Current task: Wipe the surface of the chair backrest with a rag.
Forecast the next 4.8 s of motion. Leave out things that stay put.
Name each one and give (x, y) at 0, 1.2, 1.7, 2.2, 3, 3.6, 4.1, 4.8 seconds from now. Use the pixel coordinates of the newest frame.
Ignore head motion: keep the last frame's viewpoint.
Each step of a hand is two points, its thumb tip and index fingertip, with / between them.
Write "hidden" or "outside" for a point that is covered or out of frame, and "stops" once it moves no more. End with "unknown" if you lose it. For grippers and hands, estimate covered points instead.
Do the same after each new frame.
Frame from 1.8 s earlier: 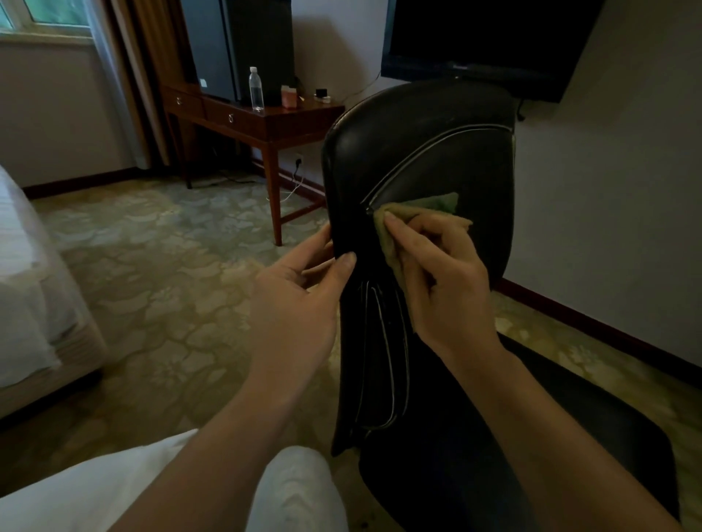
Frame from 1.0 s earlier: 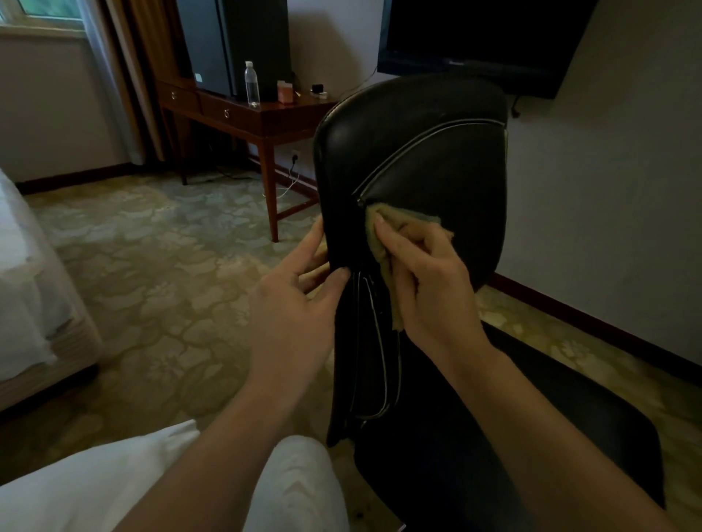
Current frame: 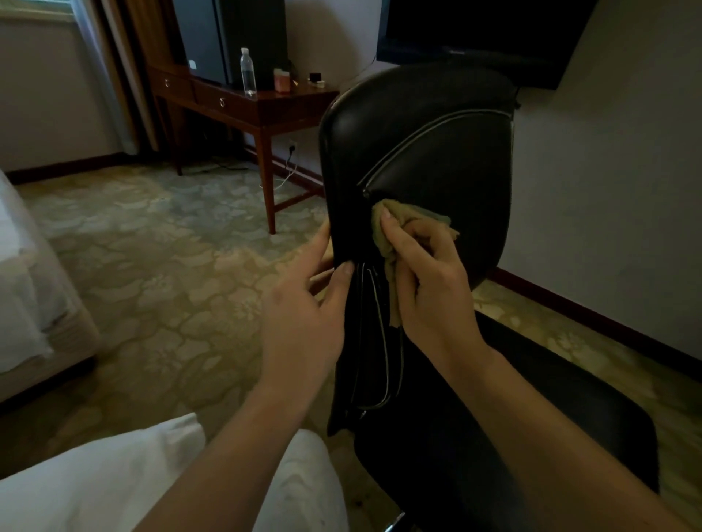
olive green rag: (403, 229) (407, 248) (410, 246) (409, 247) (407, 257) (410, 259) (413, 267) (407, 246)
left hand: (349, 261)/(333, 209) (351, 273)/(331, 222) (350, 274)/(331, 222) (347, 294)/(330, 238) (345, 298)/(331, 242) (349, 297)/(336, 241) (348, 300)/(332, 244) (346, 302)/(332, 247)
right hand: (395, 255)/(386, 213) (405, 267)/(389, 232) (411, 267)/(392, 238) (414, 263)/(398, 237) (403, 280)/(393, 244) (408, 281)/(390, 251) (412, 285)/(398, 260) (410, 260)/(395, 238)

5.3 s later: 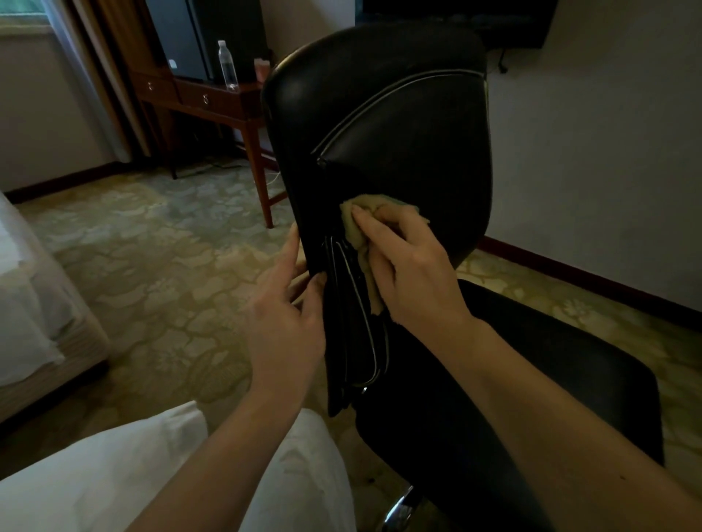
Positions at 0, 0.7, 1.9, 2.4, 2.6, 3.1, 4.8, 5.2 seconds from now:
olive green rag: (370, 225) (363, 218) (380, 248) (373, 227) (387, 263) (385, 245) (379, 242) (383, 249)
right hand: (372, 239)/(361, 206) (368, 228)/(357, 217) (381, 257)/(371, 246) (374, 240)/(364, 226) (384, 271)/(375, 258) (377, 272)/(373, 262) (374, 255)/(369, 239) (390, 259)/(371, 245)

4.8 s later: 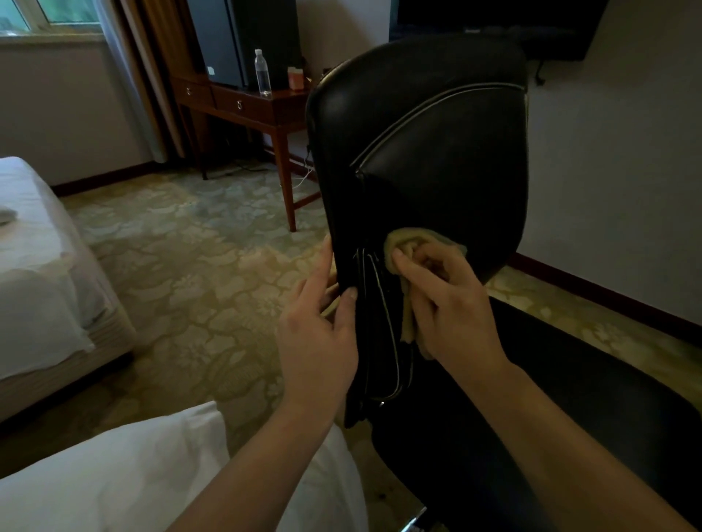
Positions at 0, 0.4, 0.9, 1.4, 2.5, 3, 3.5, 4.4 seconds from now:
olive green rag: (412, 258) (416, 265) (416, 276) (420, 290) (423, 304) (421, 307) (425, 313) (410, 280)
left hand: (349, 287)/(325, 232) (348, 287)/(324, 234) (350, 288)/(326, 233) (354, 295)/(339, 249) (350, 321)/(339, 280) stops
right hand: (406, 271)/(401, 254) (422, 276)/(403, 260) (418, 285)/(409, 270) (420, 300)/(410, 282) (423, 313)/(413, 304) (421, 315)/(411, 310) (423, 325)/(416, 314) (414, 290)/(404, 281)

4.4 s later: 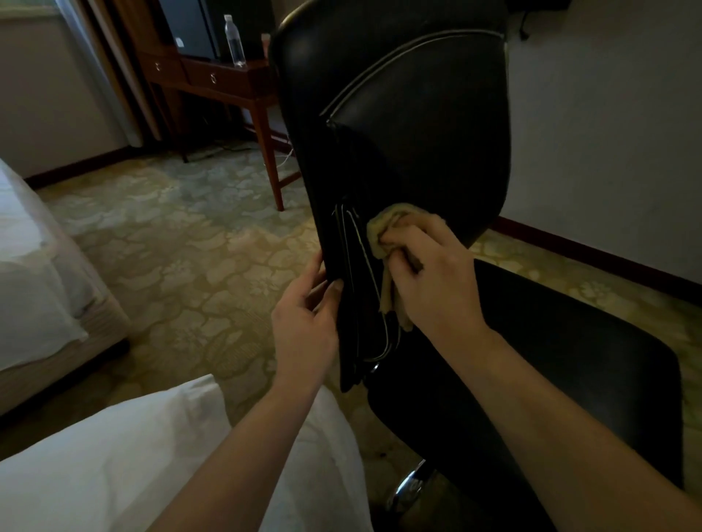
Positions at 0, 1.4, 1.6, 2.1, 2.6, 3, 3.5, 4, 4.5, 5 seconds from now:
olive green rag: (392, 236) (404, 277) (400, 250) (395, 243) (389, 229) (402, 279) (407, 301) (404, 293) (397, 258) (398, 271)
left hand: (335, 281)/(325, 242) (334, 291)/(324, 255) (336, 288)/(328, 252) (335, 291)/(323, 255) (336, 289)/(326, 258) (336, 289)/(325, 253) (336, 289)/(327, 254) (334, 291)/(320, 258) (336, 289)/(325, 252) (337, 289)/(325, 250)
right hand: (395, 245)/(386, 237) (402, 283)/(394, 278) (402, 259)/(392, 254) (400, 255)/(388, 252) (396, 243)/(385, 235) (401, 285)/(395, 277) (408, 304)/(402, 296) (401, 298)/(400, 279) (401, 264)/(391, 248) (405, 270)/(399, 242)

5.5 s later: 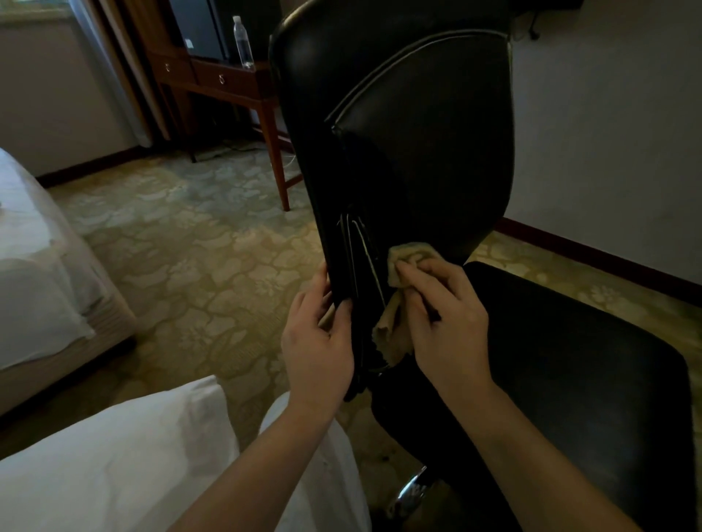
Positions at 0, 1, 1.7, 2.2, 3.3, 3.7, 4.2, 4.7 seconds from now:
olive green rag: (401, 287) (418, 321) (420, 312) (413, 325) (417, 355) (418, 325) (416, 326) (414, 347)
left hand: (342, 300)/(326, 257) (340, 310)/(326, 266) (342, 310)/(328, 268) (341, 308)/(325, 268) (342, 310)/(324, 268) (341, 318)/(325, 271) (343, 342)/(332, 298) (344, 343)/(330, 300)
right hand: (413, 289)/(407, 262) (423, 327)/(413, 319) (427, 321)/(413, 309) (417, 334)/(406, 321) (420, 361)/(407, 352) (420, 335)/(410, 326) (422, 332)/(413, 320) (417, 356)/(413, 347)

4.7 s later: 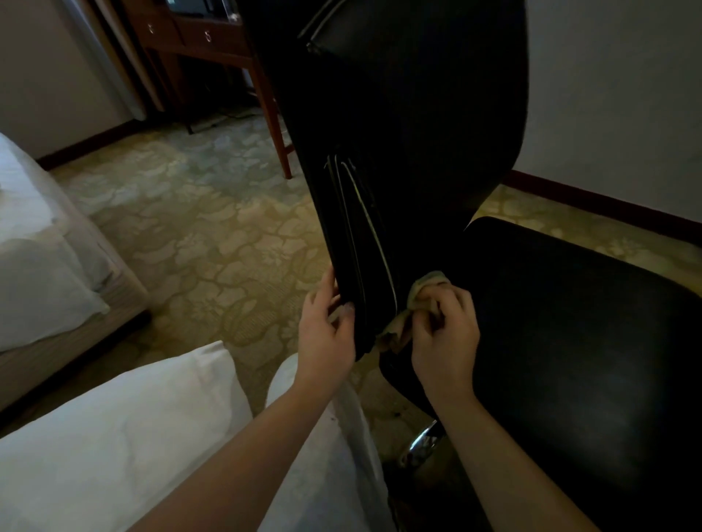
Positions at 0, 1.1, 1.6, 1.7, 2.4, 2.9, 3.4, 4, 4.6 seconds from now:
olive green rag: (418, 303) (402, 208) (377, 175) (384, 187) (380, 183) (369, 171) (390, 200) (391, 222) (395, 231)
left hand: (345, 302)/(328, 259) (325, 232)/(305, 166) (317, 197)/(302, 148) (317, 199)/(303, 150) (317, 199)/(304, 156) stops
right hand: (421, 312)/(416, 302) (411, 216)/(397, 199) (372, 175)/(350, 168) (373, 199)/(356, 180) (358, 199)/(355, 183) (367, 187)/(353, 162) (385, 217)/(377, 203) (385, 241)/(369, 214) (392, 243)/(375, 227)

